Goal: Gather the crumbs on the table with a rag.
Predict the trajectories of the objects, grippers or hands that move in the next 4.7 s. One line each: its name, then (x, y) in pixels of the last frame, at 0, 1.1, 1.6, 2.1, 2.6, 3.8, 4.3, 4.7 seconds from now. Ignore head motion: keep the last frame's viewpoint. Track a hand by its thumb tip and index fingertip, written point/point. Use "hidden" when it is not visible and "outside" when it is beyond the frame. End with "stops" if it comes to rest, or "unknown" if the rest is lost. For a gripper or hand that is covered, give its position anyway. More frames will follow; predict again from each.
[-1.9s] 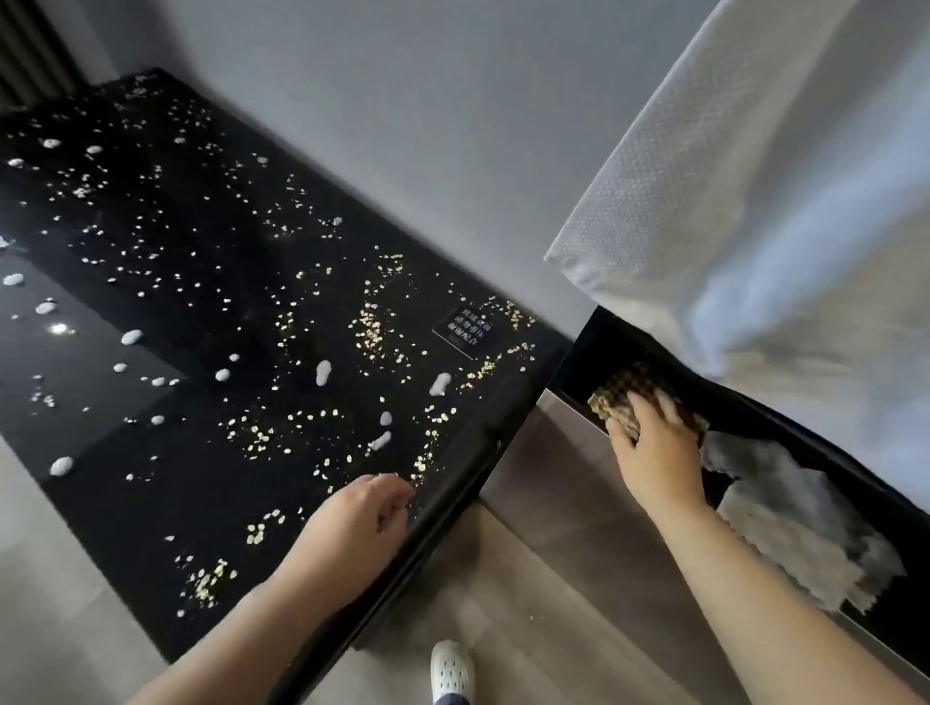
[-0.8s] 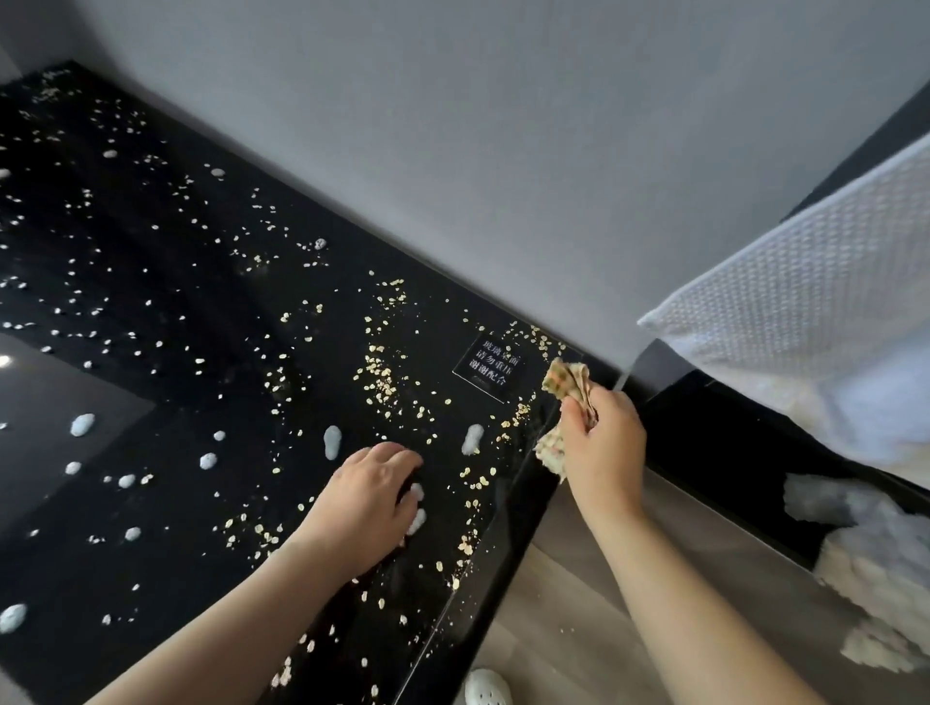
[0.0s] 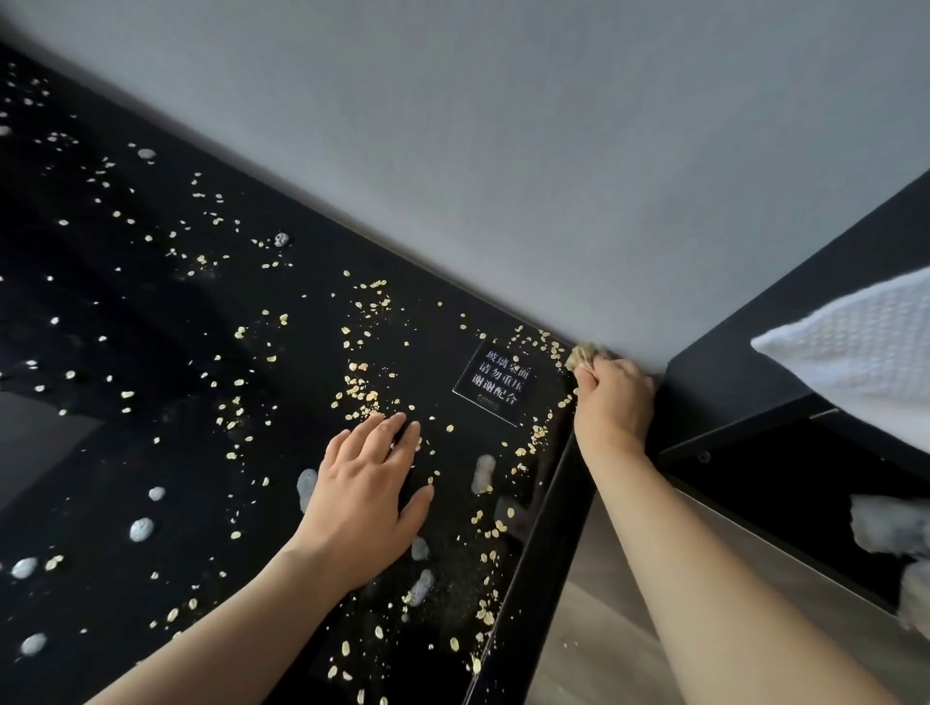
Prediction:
beige checkered rag: (583, 359) (550, 369) (553, 376) (510, 459) (495, 462) (538, 467) (559, 499) (466, 536)
left hand: (429, 483)/(411, 433) (431, 489)/(410, 442) (430, 492)/(408, 441) (430, 501)/(407, 442) (426, 503)/(406, 444) (398, 590)/(371, 503) (387, 595)/(369, 505) (388, 602)/(365, 511)
right hand: (586, 364)/(593, 364) (558, 380)/(559, 372) (571, 377)/(570, 369) (520, 467)/(520, 461) (509, 472)/(507, 458) (542, 485)/(545, 472) (563, 504)/(563, 490) (467, 558)/(470, 541)

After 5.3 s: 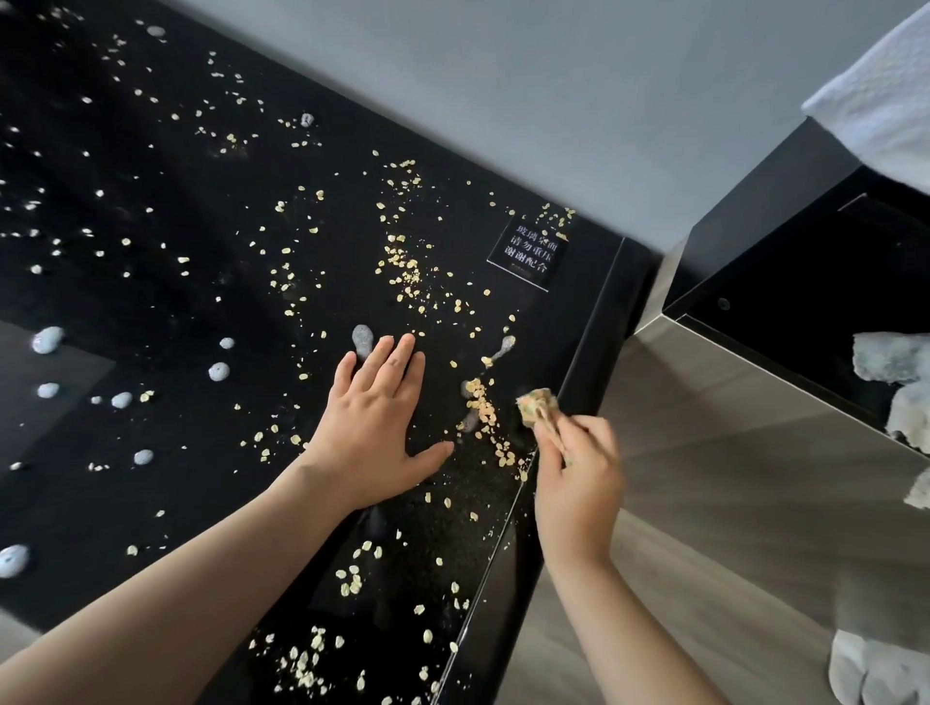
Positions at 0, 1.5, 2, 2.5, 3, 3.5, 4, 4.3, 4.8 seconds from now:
beige checkered rag: (539, 408) (484, 427) (558, 351) (570, 398) (508, 457) (534, 448) (551, 473) (469, 530) (508, 535)
left hand: (452, 440)/(418, 354) (395, 516)/(360, 433) (394, 517)/(359, 434) (391, 520)/(358, 435) (393, 521)/(360, 434) (391, 521)/(356, 435) (387, 524)/(356, 436) (383, 526)/(359, 434) (307, 600)/(321, 472)
right hand: (542, 430)/(547, 414) (499, 443)/(493, 452) (572, 367)/(565, 371) (585, 399)/(576, 401) (519, 473)/(515, 453) (545, 469)/(547, 453) (561, 488)/(558, 479) (474, 562)/(479, 536) (500, 566)/(507, 549)

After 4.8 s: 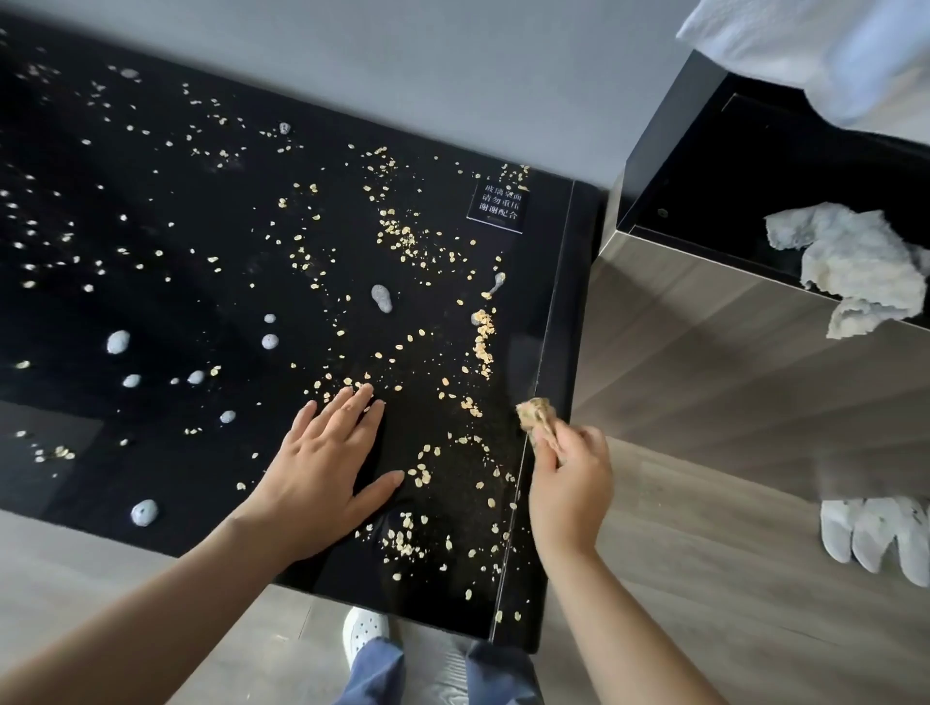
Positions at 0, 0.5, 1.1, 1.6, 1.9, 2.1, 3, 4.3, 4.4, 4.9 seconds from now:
beige checkered rag: (536, 417) (566, 381) (507, 445) (481, 483) (525, 480) (533, 515) (528, 565) (530, 581) (580, 582) (523, 575)
left hand: (402, 470)/(380, 395) (398, 482)/(372, 405) (400, 485)/(374, 407) (396, 489)/(368, 414) (396, 490)/(370, 410) (387, 497)/(367, 407) (349, 572)/(337, 475) (341, 578)/(329, 485) stops
right hand: (535, 441)/(538, 428) (582, 393)/(579, 382) (521, 454)/(514, 441) (484, 507)/(487, 484) (533, 491)/(534, 469) (540, 536)/(547, 509) (521, 591)/(535, 568) (526, 591)/(534, 581) (578, 590)/(585, 583) (525, 604)/(535, 593)

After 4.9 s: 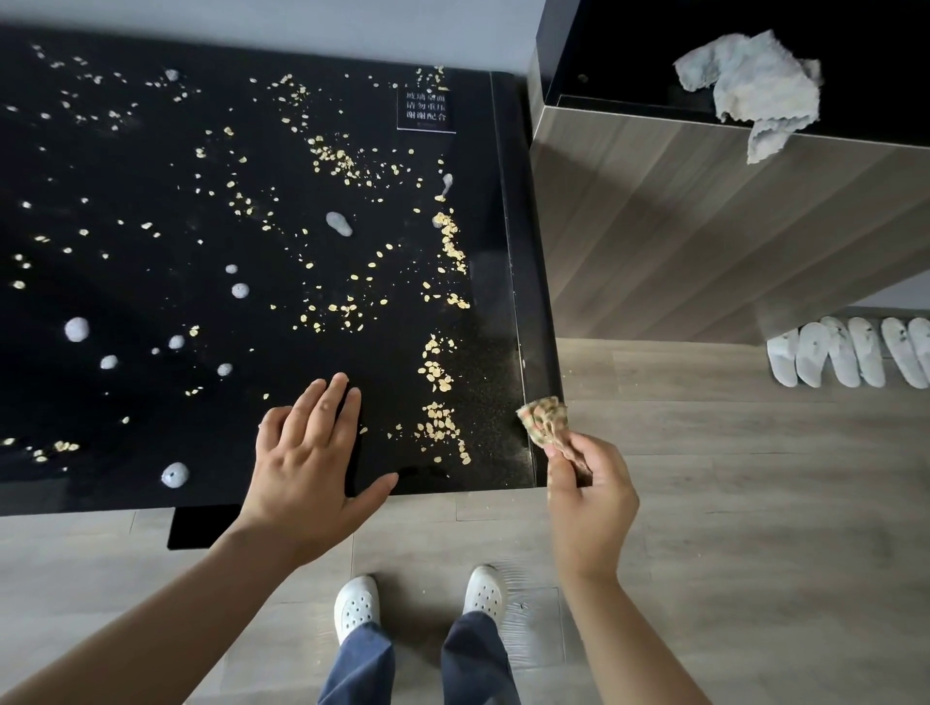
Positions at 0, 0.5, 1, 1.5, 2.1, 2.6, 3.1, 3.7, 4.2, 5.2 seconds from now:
beige checkered rag: (546, 426) (517, 398) (505, 411) (491, 364) (485, 359) (447, 395) (494, 314) (490, 281) (491, 248) (440, 220)
left hand: (390, 474)/(345, 406) (388, 476)/(344, 404) (384, 479)/(349, 402) (364, 478)/(350, 400) (370, 477)/(351, 401) (370, 477)/(351, 401) (366, 468)/(351, 398) (342, 392)/(343, 362) (353, 316)/(331, 266) (371, 297)/(347, 286)
right hand: (555, 448)/(561, 435) (520, 426)/(528, 410) (508, 423)/(516, 410) (497, 373)/(503, 360) (495, 369)/(500, 353) (456, 423)/(460, 405) (496, 335)/(504, 320) (496, 297)/(504, 283) (498, 258)/(500, 242) (443, 242)/(445, 221)

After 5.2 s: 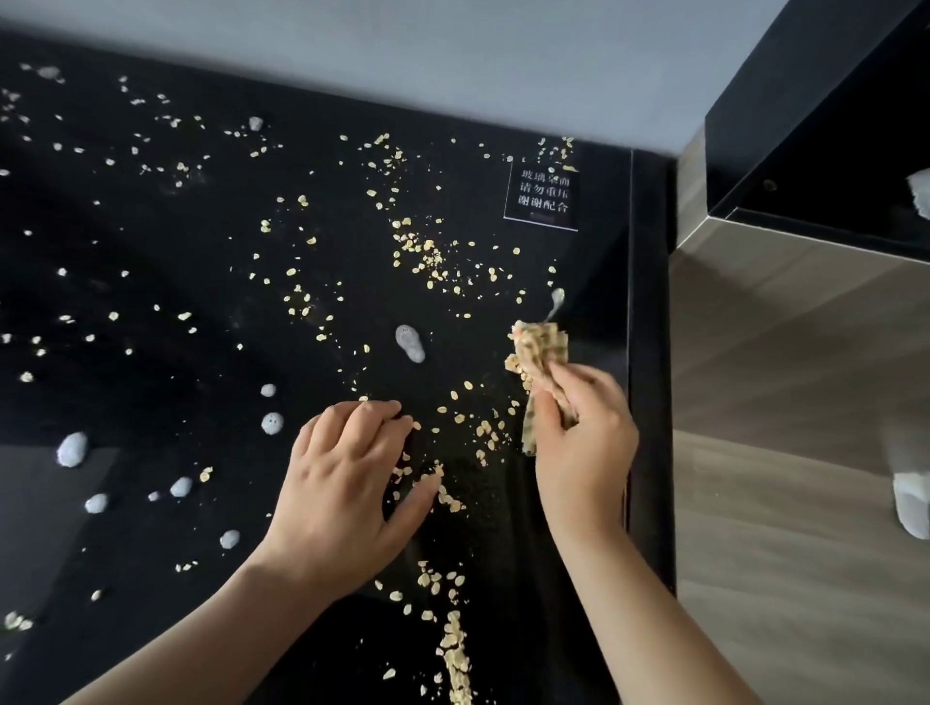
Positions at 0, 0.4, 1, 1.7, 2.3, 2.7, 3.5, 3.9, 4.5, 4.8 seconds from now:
beige checkered rag: (541, 360) (580, 338) (605, 292) (581, 256) (553, 259) (547, 228) (540, 172) (581, 157) (501, 135) (543, 122)
left hand: (433, 475)/(405, 433) (401, 387)/(392, 354) (405, 387)/(374, 309) (397, 380)/(374, 319) (374, 335)/(372, 319) (371, 344)/(369, 326) (387, 252)/(350, 211) (393, 259)/(353, 225) (392, 264)/(348, 238) (391, 264)/(347, 240)
right hand: (540, 391)/(548, 364) (592, 355)/(594, 329) (618, 302)/(619, 278) (593, 265)/(597, 246) (564, 259)/(565, 243) (555, 232)/(559, 218) (555, 170)/(544, 155) (595, 154)/(602, 145) (513, 130)/(515, 119) (556, 118)/(555, 107)

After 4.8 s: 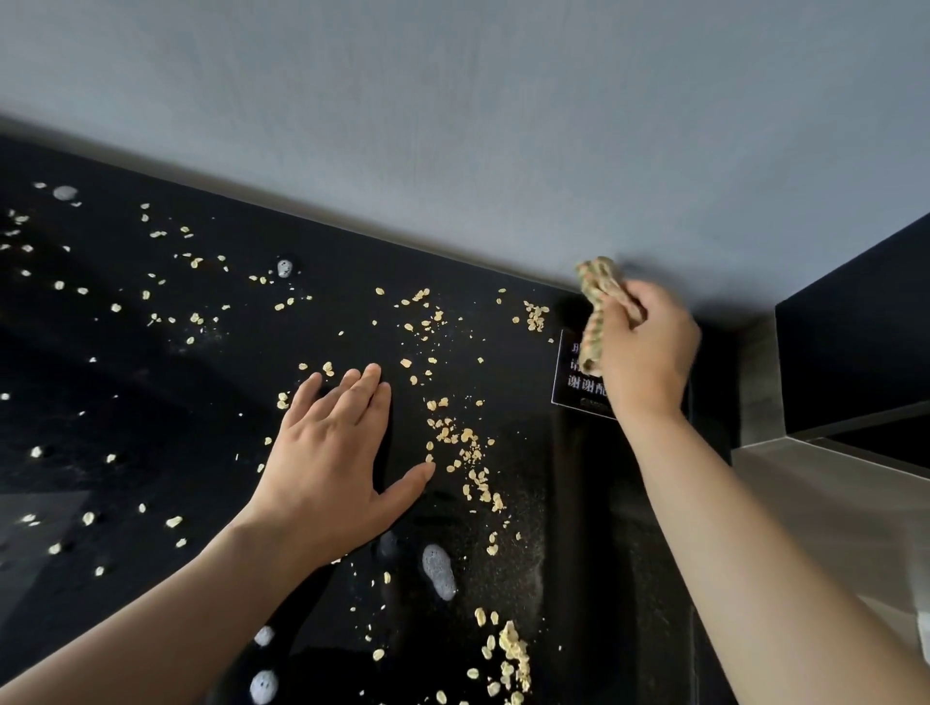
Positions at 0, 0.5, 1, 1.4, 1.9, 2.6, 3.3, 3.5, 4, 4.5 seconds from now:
beige checkered rag: (602, 298) (514, 314) (517, 320) (609, 327) (550, 299) (531, 320) (535, 391) (542, 401) (536, 456) (549, 416)
left hand: (425, 469)/(373, 412) (422, 477)/(377, 408) (421, 480)/(378, 405) (423, 480)/(380, 401) (423, 482)/(380, 405) (421, 479)/(378, 405) (420, 480)/(379, 403) (420, 479)/(379, 400) (414, 482)/(377, 396) (416, 483)/(380, 391)
right hand: (617, 300)/(615, 283) (536, 311)/(524, 300) (533, 318)/(523, 305) (631, 329)/(629, 310) (563, 294)/(557, 287) (541, 323)/(539, 332) (553, 400)/(550, 384) (561, 401)/(552, 388) (563, 438)/(563, 418) (553, 444)/(559, 412)

